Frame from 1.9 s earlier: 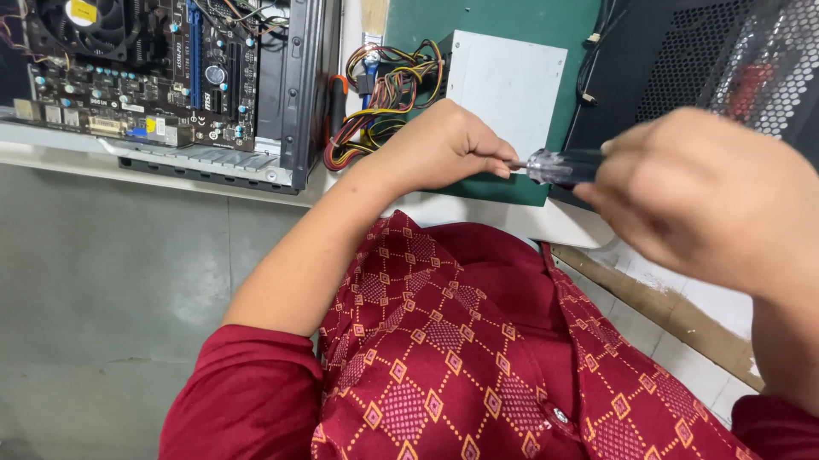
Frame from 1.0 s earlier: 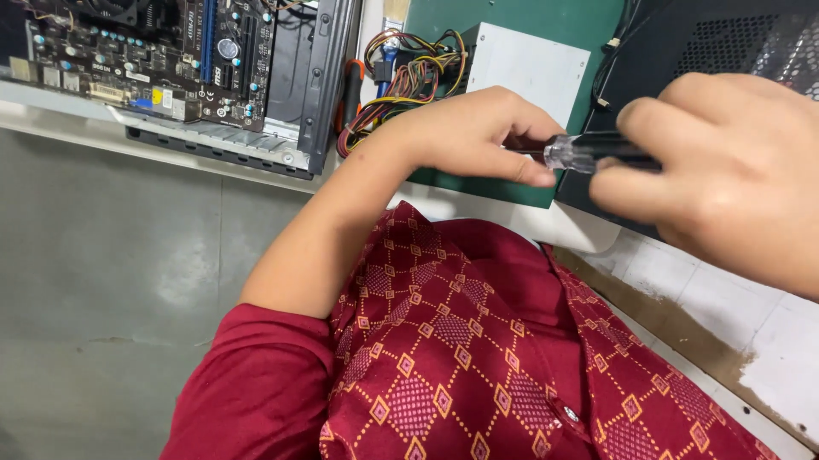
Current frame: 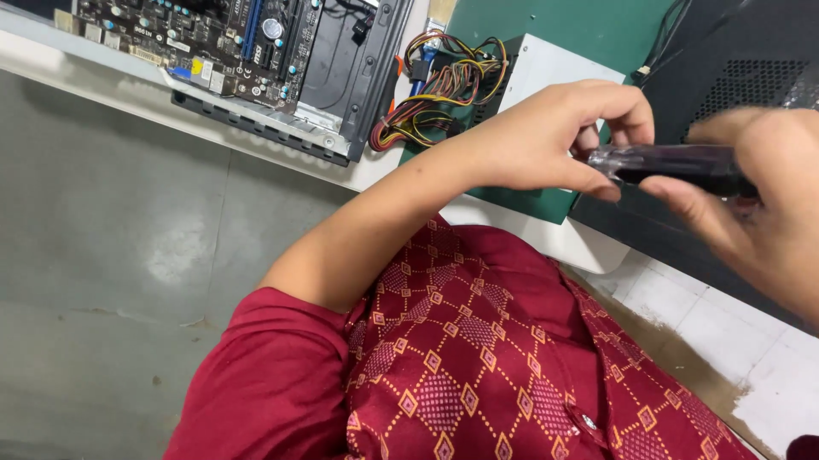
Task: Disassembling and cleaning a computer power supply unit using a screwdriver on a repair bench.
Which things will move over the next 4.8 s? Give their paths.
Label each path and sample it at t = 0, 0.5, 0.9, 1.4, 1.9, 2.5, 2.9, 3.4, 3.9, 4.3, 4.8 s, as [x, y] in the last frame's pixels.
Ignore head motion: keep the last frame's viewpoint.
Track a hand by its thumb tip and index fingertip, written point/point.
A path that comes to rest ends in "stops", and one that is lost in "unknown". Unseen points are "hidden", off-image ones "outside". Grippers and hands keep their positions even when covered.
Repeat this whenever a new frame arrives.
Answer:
screwdriver with clear and black handle: [633, 164] [627, 177] [627, 177] [641, 175] [638, 177] [635, 177] [635, 168] [678, 183] [709, 181] [745, 178] [749, 196]
left hand: [610, 201]/[633, 156] [609, 204]/[624, 184] [611, 203]/[624, 180] [615, 204]/[643, 178] [610, 205]/[641, 181] [608, 206]/[630, 178] [616, 200]/[633, 171] [600, 96]/[606, 106] [555, 106]/[559, 105] [536, 6]/outside [516, 5]/[516, 3]
right hand: [654, 198]/[701, 126] [666, 214]/[678, 182] [682, 204]/[680, 197] [708, 184]/[690, 211] [685, 184]/[688, 207] [673, 203]/[697, 179] [670, 183]/[710, 137] [751, 204]/[752, 199] unknown

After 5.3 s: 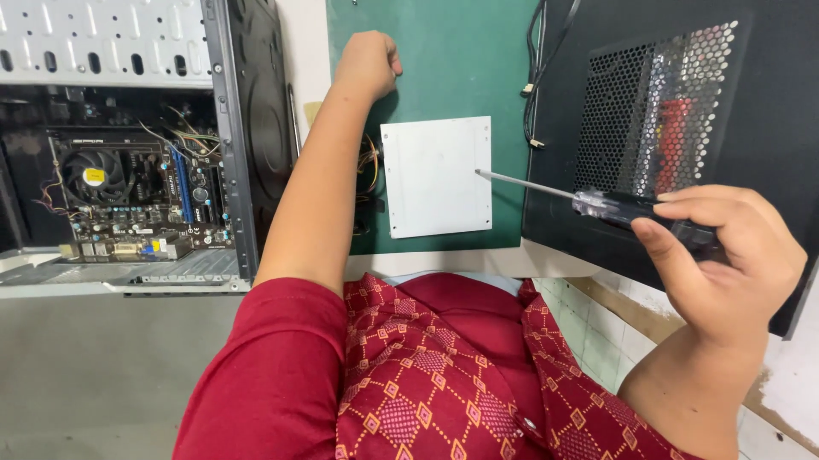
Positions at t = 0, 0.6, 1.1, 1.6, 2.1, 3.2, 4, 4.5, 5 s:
screwdriver with clear and black handle: [594, 204] [574, 217] [507, 181] [477, 174] [433, 128] [426, 119] [413, 141] [413, 145] [413, 134]
left hand: [383, 75]/[395, 79] [374, 34]/[383, 19] [376, 57]/[383, 34] [403, 143]/[409, 103] [390, 142]/[429, 124] [409, 130]/[416, 130] [437, 163]/[434, 137] [445, 155]/[433, 140] [438, 149]/[419, 140]
right hand: [638, 214]/[664, 211] [603, 232]/[633, 228] [537, 195]/[574, 186] [507, 174]/[539, 157] [430, 111]/[460, 86] [416, 89]/[446, 66] [447, 158]/[430, 144] [424, 161]/[414, 149] [440, 150]/[435, 120]

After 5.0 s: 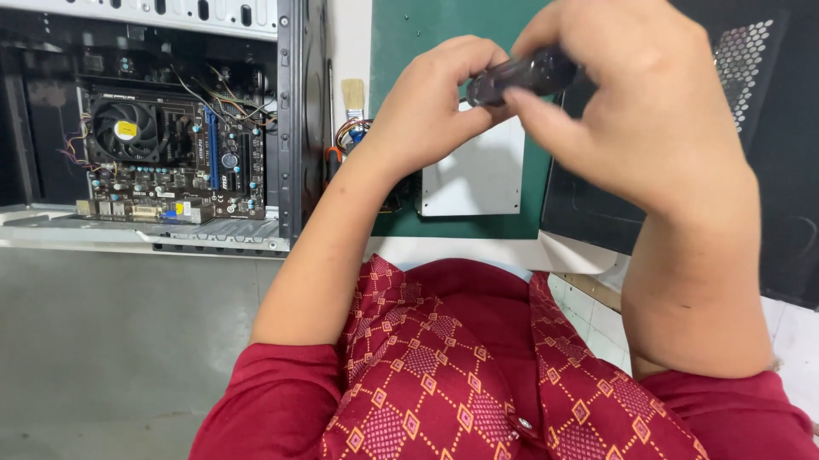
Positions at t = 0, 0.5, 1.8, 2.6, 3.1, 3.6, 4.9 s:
screwdriver with clear and black handle: [493, 87] [497, 78] [486, 74] [546, 125] [523, 138] [515, 130] [515, 130]
left hand: [510, 107]/[495, 95] [507, 98]/[497, 89] [460, 146]/[440, 118] [455, 213]/[413, 177] [447, 224]/[420, 191] [460, 215]/[419, 188] [464, 211]/[430, 191]
right hand: [526, 97]/[533, 62] [517, 83]/[541, 46] [509, 61]/[526, 45] [601, 154]/[606, 127] [538, 189]/[555, 155] [499, 191]/[517, 183] [503, 199]/[519, 198]

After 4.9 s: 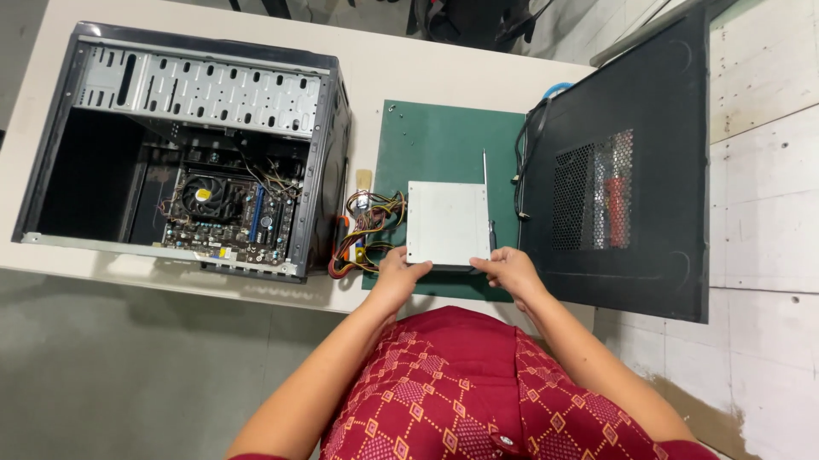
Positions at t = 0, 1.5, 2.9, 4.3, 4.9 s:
left hand: [435, 259]/[413, 248] [431, 256]/[409, 248] [440, 242]/[425, 244] [425, 231]/[420, 228] [428, 213]/[424, 226]
right hand: [474, 259]/[490, 261] [471, 271]/[483, 263] [474, 271]/[491, 267] [513, 229]/[515, 235] [504, 242]/[515, 239]

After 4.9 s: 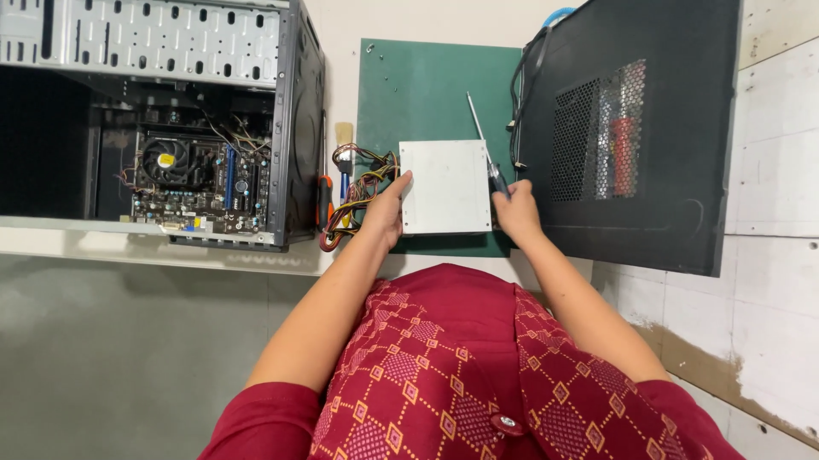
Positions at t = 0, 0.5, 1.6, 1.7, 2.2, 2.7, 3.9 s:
screwdriver with clear and black handle: [491, 164] [472, 166] [479, 151] [478, 149] [475, 150] [469, 149] [425, 115]
left hand: [413, 170]/[410, 183] [417, 184]/[411, 190] [414, 194]/[407, 189] [413, 194]/[407, 189] [409, 193]/[408, 189] [412, 192]/[412, 186] [420, 204]/[420, 190]
right hand: [497, 196]/[509, 192] [486, 197]/[500, 190] [502, 131]/[516, 132] [498, 129]/[512, 132] [493, 127]/[507, 131] [493, 128]/[507, 130] [436, 95]/[473, 77]

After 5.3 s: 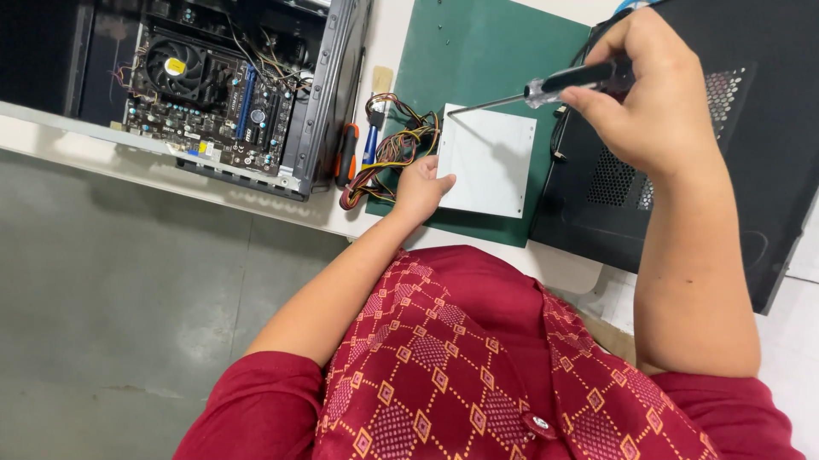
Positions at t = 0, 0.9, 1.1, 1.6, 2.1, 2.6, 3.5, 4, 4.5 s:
screwdriver with clear and black handle: [543, 91] [541, 122] [548, 125] [542, 129] [544, 132] [574, 110] [542, 160] [555, 181] [570, 215]
grey power supply unit with coloured cables: [485, 161] [483, 161] [484, 165] [474, 167] [468, 169] [469, 167] [477, 173] stops
left hand: [455, 177]/[457, 164] [451, 165]/[425, 171] [454, 161]/[429, 176] [457, 140]/[426, 166] [454, 146]/[413, 163] [458, 148]/[417, 166] [466, 154]/[433, 130] [473, 157]/[450, 141] [485, 177]/[473, 160]
right hand: [566, 96]/[599, 65] [603, 134]/[570, 114] [604, 143]/[580, 111] [597, 151]/[571, 120] [596, 154]/[575, 133] [571, 160]/[585, 136] [514, 207]/[519, 187] [526, 225]/[534, 209] [565, 254]/[579, 235]

